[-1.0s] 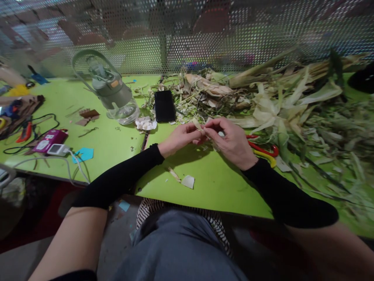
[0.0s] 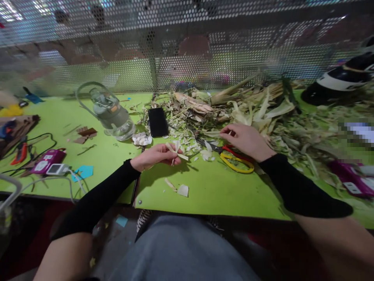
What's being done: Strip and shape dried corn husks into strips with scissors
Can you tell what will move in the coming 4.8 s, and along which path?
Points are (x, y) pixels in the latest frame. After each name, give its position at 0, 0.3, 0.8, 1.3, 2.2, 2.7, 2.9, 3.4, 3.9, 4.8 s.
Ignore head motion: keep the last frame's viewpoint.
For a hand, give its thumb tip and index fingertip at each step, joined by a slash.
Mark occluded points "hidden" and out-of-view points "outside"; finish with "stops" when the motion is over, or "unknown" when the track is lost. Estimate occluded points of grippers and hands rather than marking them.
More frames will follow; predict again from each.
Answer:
small star-shaped bundle of husk strips: (176, 151) (170, 143) (173, 155) stops
pale corn husk leaf: hidden hidden hidden hidden (250, 101) (241, 106) (255, 107) (243, 110) (200, 122) (206, 128)
cluster of pale green corn husks: (252, 116) (252, 116) (252, 116) (252, 116) (248, 127) (255, 120) (258, 117) (266, 108) (240, 115) (240, 115)
left hand: (181, 154)/(181, 153) (174, 147)/(172, 142) (170, 149)/(176, 142) (198, 133)/(201, 131) (213, 100)/(215, 102) (247, 107)/(245, 118) (250, 118)/(245, 126) (258, 116)/(253, 130) (209, 121)/(200, 124) (209, 128)/(199, 129)
right hand: (219, 133)/(220, 136) (210, 130)/(211, 133) (208, 134)/(206, 134) (206, 126)/(208, 130) (243, 118)/(244, 124) unknown

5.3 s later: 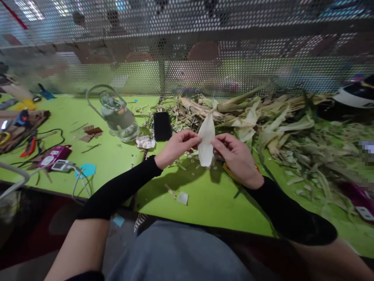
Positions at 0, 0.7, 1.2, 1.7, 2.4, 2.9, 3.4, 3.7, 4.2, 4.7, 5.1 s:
pale corn husk leaf: (206, 140) (204, 150) (202, 145) (200, 149) (206, 147) (207, 147) (214, 151) (223, 141) (201, 135) (198, 133) (194, 127)
left hand: (202, 137)/(198, 141) (201, 151)/(197, 153) (198, 144)/(194, 147) (201, 152)/(200, 151) (202, 150)/(198, 153) (201, 151)/(197, 153) (165, 117)/(165, 119) (172, 119)/(175, 108) (202, 136)/(196, 140) (198, 135)/(193, 137) (193, 129)/(190, 131)
right hand: (206, 140)/(209, 143) (199, 148)/(202, 151) (202, 147)/(204, 152) (202, 151)/(204, 153) (201, 148)/(206, 152) (200, 153)/(205, 157) (210, 152)/(214, 153) (217, 140)/(222, 141) (219, 152)/(226, 149) (246, 170)/(237, 164) (245, 170)/(248, 167)

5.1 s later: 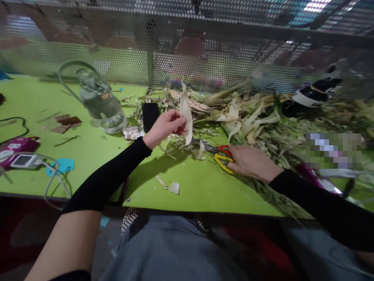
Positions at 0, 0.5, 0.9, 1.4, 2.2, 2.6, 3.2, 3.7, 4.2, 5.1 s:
pale corn husk leaf: (186, 116) (185, 119) (192, 122) (190, 122) (191, 129) (193, 138) (194, 142) (197, 136) (198, 129) (196, 151)
scissors with red and yellow handles: (222, 155) (225, 153) (228, 152) (227, 152) (239, 143) (236, 142) (237, 143) (226, 148) (228, 148) (234, 147)
left hand: (185, 119)/(182, 120) (182, 119)/(179, 121) (188, 123)/(184, 125) (187, 122)/(184, 124) (190, 130)/(187, 133) (192, 136)/(189, 139) (194, 141)/(191, 143) (196, 135)/(192, 138) (196, 132)/(193, 137) (196, 137)/(193, 141)

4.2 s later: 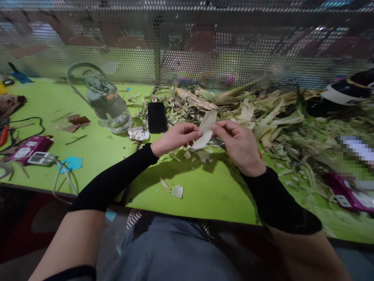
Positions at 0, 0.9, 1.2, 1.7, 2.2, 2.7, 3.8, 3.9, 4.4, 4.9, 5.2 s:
pale corn husk leaf: (205, 130) (202, 153) (193, 154) (192, 135) (201, 121) (220, 120) (220, 119) (214, 116) (198, 127) (194, 133) (196, 132)
left hand: (203, 134)/(199, 139) (203, 139)/(199, 143) (200, 134)/(198, 141) (192, 120)/(189, 126) (200, 131)/(195, 134) (206, 137)/(202, 131) (206, 134)/(199, 128) (206, 133)/(198, 128) (200, 134)/(196, 131) (197, 139)/(197, 133) (200, 138)/(199, 135)
right hand: (208, 125)/(208, 131) (202, 134)/(202, 133) (201, 136)/(199, 136) (196, 148)/(189, 146) (198, 139)/(195, 139) (201, 133)/(207, 133) (203, 134)/(208, 133) (203, 134)/(210, 130) (201, 137)/(202, 134) (201, 140)/(196, 136) (199, 141)/(197, 141)

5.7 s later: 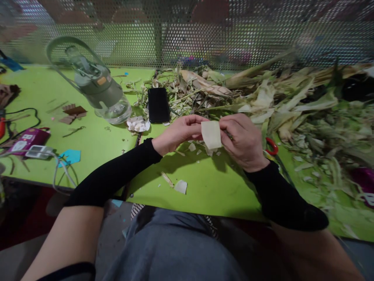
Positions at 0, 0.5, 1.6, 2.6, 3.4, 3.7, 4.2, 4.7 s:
pale corn husk leaf: (212, 134) (214, 134) (206, 114) (202, 131) (196, 127) (204, 139) (225, 136) (210, 127)
left hand: (214, 128)/(210, 124) (214, 130)/(209, 125) (209, 131)/(210, 134) (211, 127)/(207, 125) (213, 124)/(206, 124) (216, 129)/(206, 127) (206, 129)/(207, 130) (215, 126)/(204, 128)
right hand: (209, 130)/(212, 132) (206, 129)/(215, 123) (210, 131)/(211, 132) (207, 125)/(214, 121) (203, 128)/(211, 126) (203, 126)/(211, 127) (206, 127)/(213, 124) (203, 127)/(212, 129)

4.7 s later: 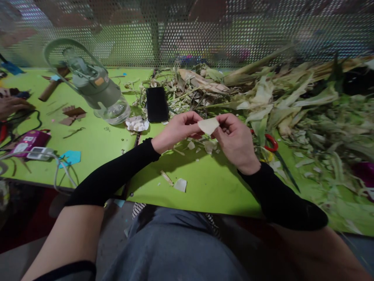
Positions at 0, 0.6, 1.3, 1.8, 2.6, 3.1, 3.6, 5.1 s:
pale corn husk leaf: (209, 125) (230, 123) (202, 109) (208, 102) (204, 143) (200, 140) (197, 136) (201, 136)
left hand: (214, 124)/(202, 126) (209, 129)/(206, 128) (212, 120)/(206, 119) (210, 123)/(206, 122) (195, 150)/(194, 152) (194, 153)/(192, 154) (189, 149)/(189, 152) (193, 148)/(192, 145)
right hand: (201, 125)/(211, 126) (205, 124)/(210, 125) (207, 123)/(214, 120) (208, 123)/(209, 124) (198, 153)/(197, 156) (192, 155)/(201, 156) (196, 150)/(200, 152) (193, 151)/(199, 151)

